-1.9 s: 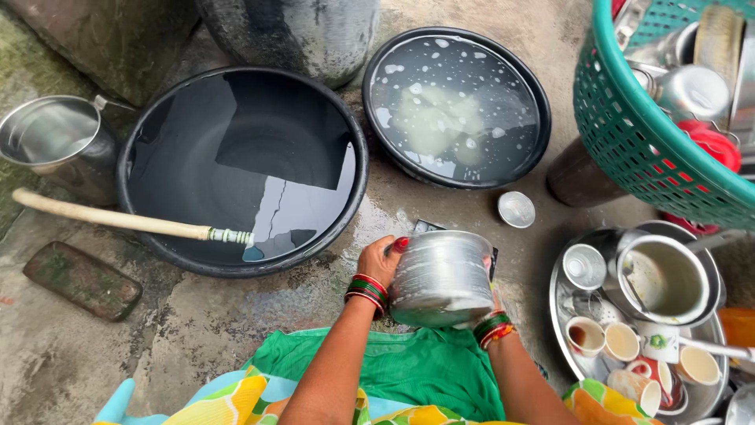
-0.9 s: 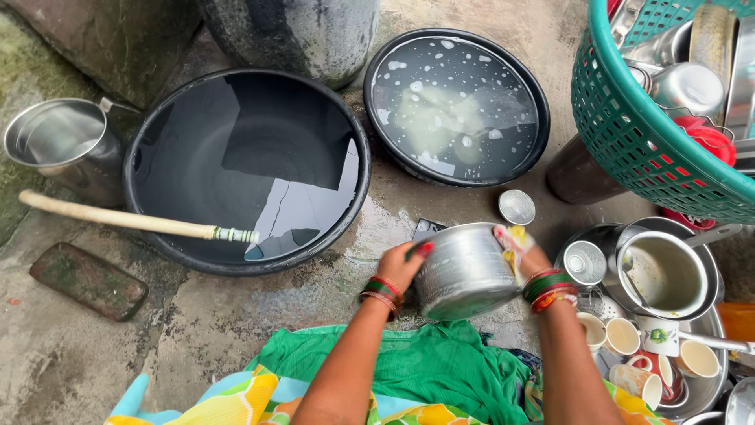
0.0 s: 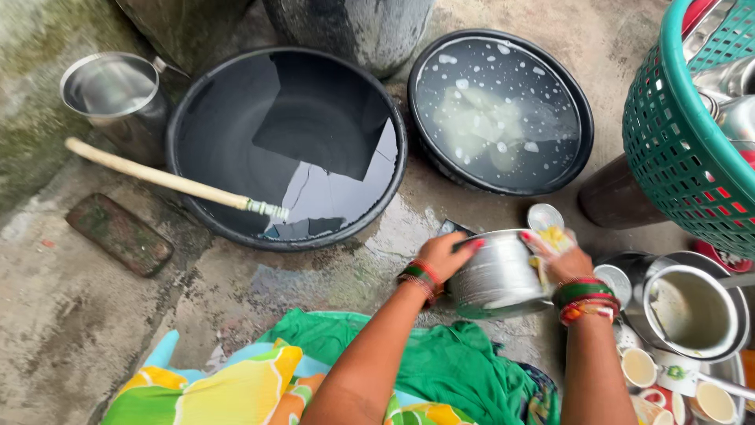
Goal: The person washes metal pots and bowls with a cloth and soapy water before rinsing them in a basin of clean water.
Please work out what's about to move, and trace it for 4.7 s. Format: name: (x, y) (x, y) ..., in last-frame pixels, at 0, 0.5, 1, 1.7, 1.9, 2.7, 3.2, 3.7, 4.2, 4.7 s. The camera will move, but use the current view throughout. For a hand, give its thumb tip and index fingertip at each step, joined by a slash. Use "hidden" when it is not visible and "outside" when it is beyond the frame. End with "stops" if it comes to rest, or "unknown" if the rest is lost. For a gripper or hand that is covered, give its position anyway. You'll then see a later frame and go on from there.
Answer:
aluminium pot: (498, 274) (475, 278) (502, 279) (496, 276) (504, 280) (500, 279) (477, 257) (480, 262) (477, 268) (474, 266)
yellow soapy cloth: (550, 246) (523, 276) (508, 234) (543, 241) (513, 233) (507, 228) (530, 291) (452, 256) (472, 266) (503, 264)
left hand: (484, 245)/(471, 239) (453, 234)/(442, 244) (517, 230)/(503, 243) (479, 248)/(470, 247) (516, 232)/(504, 236) (513, 230)/(502, 229) (430, 226)/(431, 231) (439, 291)/(428, 244) (435, 304)/(426, 246) (435, 300)/(429, 247)
right hand: (522, 245)/(539, 235) (500, 261)/(496, 258) (510, 245)/(551, 223) (523, 238)/(544, 234) (513, 239)/(539, 234) (508, 242)/(536, 237) (546, 253)/(521, 258) (444, 263)/(454, 237) (455, 277)/(460, 247) (497, 258)/(509, 237)

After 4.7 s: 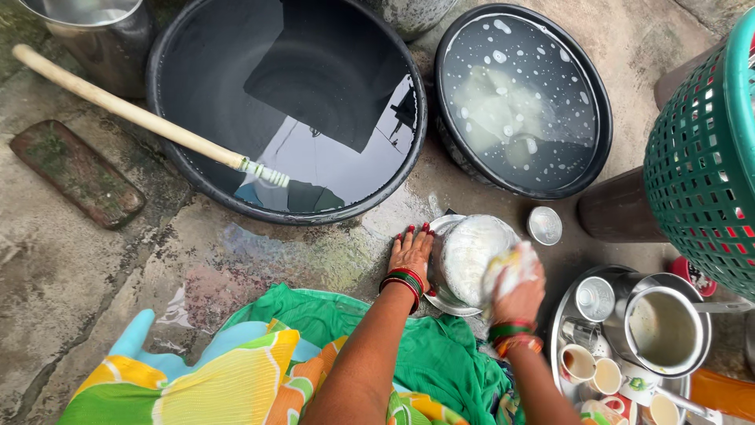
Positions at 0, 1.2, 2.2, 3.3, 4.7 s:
yellow soapy cloth: (507, 267) (500, 266) (504, 231) (476, 218) (513, 258)
right hand: (503, 260)/(517, 240) (489, 266)/(504, 240) (496, 230)/(506, 214) (465, 223)/(476, 199) (500, 262)/(518, 237)

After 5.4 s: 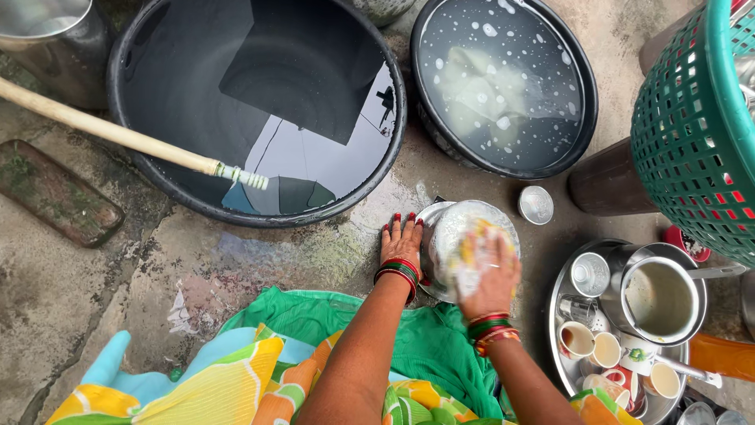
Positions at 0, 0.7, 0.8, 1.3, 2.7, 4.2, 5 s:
yellow soapy cloth: (474, 250) (442, 235) (448, 215) (448, 238) (461, 213) (499, 248) (455, 238)
left hand: (420, 279)/(417, 223) (419, 280)/(416, 221) (419, 278)/(416, 220) (420, 265)/(417, 219) (419, 278)/(416, 224) (413, 255)/(418, 223) (413, 248)/(420, 219)
right hand: (457, 264)/(472, 227) (434, 246)/(440, 214) (441, 223)/(446, 194) (439, 251)/(445, 217) (458, 217)/(465, 193) (490, 255)/(501, 229) (450, 250)/(459, 218)

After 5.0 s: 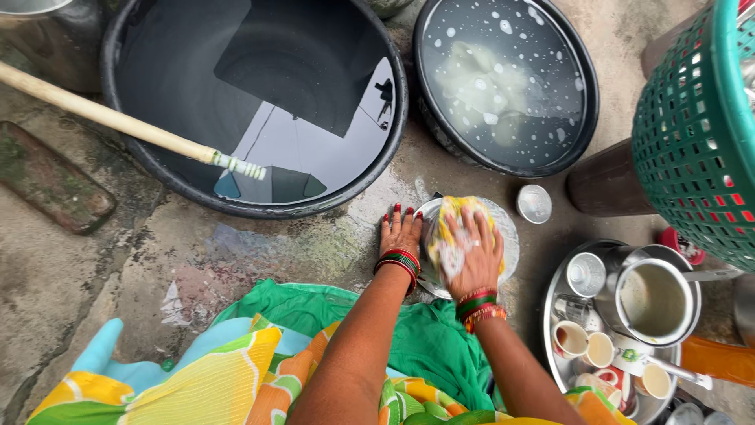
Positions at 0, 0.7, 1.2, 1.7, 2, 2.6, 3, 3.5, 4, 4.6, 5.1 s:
aluminium pot: (467, 246) (501, 250) (508, 258) (470, 253) (505, 258) (470, 251) (493, 259) (483, 256) (482, 254) (497, 257) (466, 236)
yellow soapy cloth: (454, 233) (553, 287) (542, 223) (519, 268) (541, 218) (523, 262) (534, 242) (533, 260) (532, 271) (512, 211) (497, 270)
left hand: (411, 243)/(419, 214) (464, 219)/(464, 191) (522, 216)/(521, 209) (438, 220)/(431, 211) (531, 219)/(509, 227) (445, 223)/(438, 215) (502, 217)/(490, 218) (464, 224)/(456, 214) (468, 209)/(460, 203) (513, 215)/(499, 213) (430, 185)/(427, 195)
right hand: (449, 245)/(458, 213) (572, 260)/(553, 251) (513, 240)/(541, 217) (516, 226)/(510, 221) (505, 234)/(537, 220) (526, 222)/(513, 221) (518, 228)/(540, 213) (535, 223)/(529, 223) (526, 230)/(513, 222) (500, 226)/(523, 216) (507, 236)/(487, 234)

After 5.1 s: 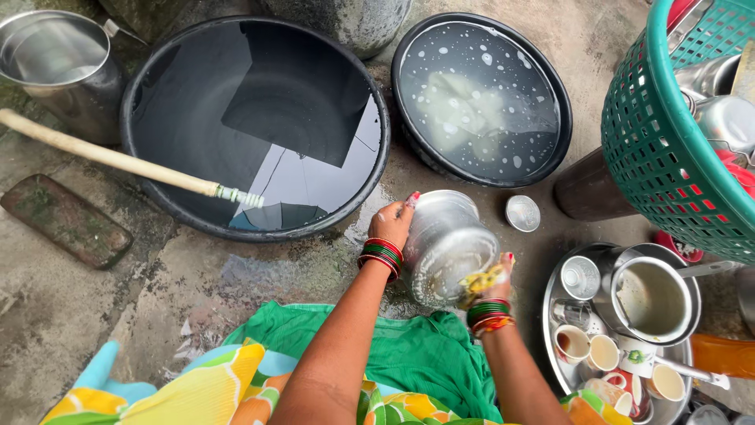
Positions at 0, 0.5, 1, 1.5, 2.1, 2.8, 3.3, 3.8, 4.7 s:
aluminium pot: (451, 249) (442, 243) (462, 273) (455, 264) (462, 272) (460, 267) (447, 269) (453, 249) (476, 257)
yellow soapy cloth: (485, 281) (464, 226) (528, 286) (443, 266) (469, 274) (474, 275) (445, 280) (452, 275) (466, 264)
left hand: (413, 204)/(412, 214) (405, 202)/(402, 211) (480, 246)/(471, 246) (443, 228)/(459, 200) (482, 238)/(516, 230) (469, 238)/(504, 225) (457, 235)/(490, 223) (457, 223)/(487, 203) (473, 225)/(496, 211)
right hand: (490, 247)/(473, 248) (449, 227)/(473, 207) (565, 275)/(538, 263) (459, 254)/(447, 256) (487, 312)/(453, 277) (448, 325)/(433, 279) (417, 317)/(412, 280) (399, 283)/(402, 266) (435, 299)/(437, 269)

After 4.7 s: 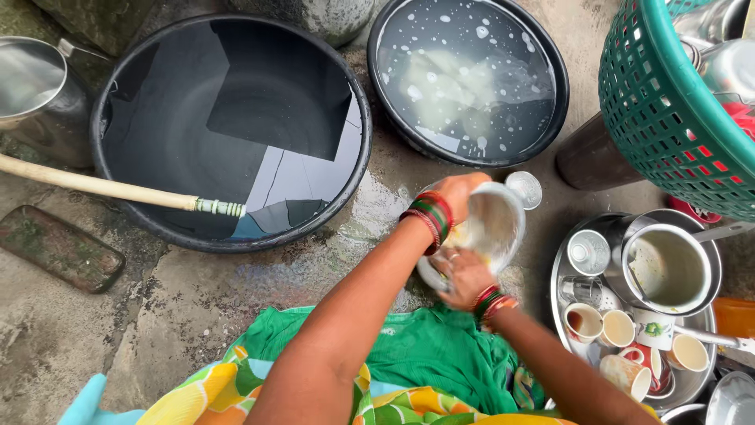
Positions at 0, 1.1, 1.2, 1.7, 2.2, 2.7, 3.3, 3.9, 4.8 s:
aluminium pot: (472, 236) (461, 236) (473, 232) (464, 237) (454, 235) (450, 229) (460, 234) (465, 236) (458, 237)
yellow soapy cloth: (464, 243) (477, 244) (468, 243) (475, 245) hidden hidden hidden (442, 243) hidden
left hand: (466, 202)/(489, 184) (461, 208)/(485, 189) (465, 204)/(485, 187) (457, 210)/(482, 191) (454, 208)/(476, 188) (446, 199)/(466, 180) (448, 202)/(467, 181) (451, 197)/(475, 180) (456, 201)/(459, 187)
right hand: (435, 282)/(434, 251) (446, 294)/(431, 250) (434, 282)/(433, 240) (450, 294)/(435, 254) (419, 284)/(418, 253) (405, 257)/(414, 232) (411, 269)/(419, 245) (448, 285)/(431, 255) (423, 239)/(428, 234)

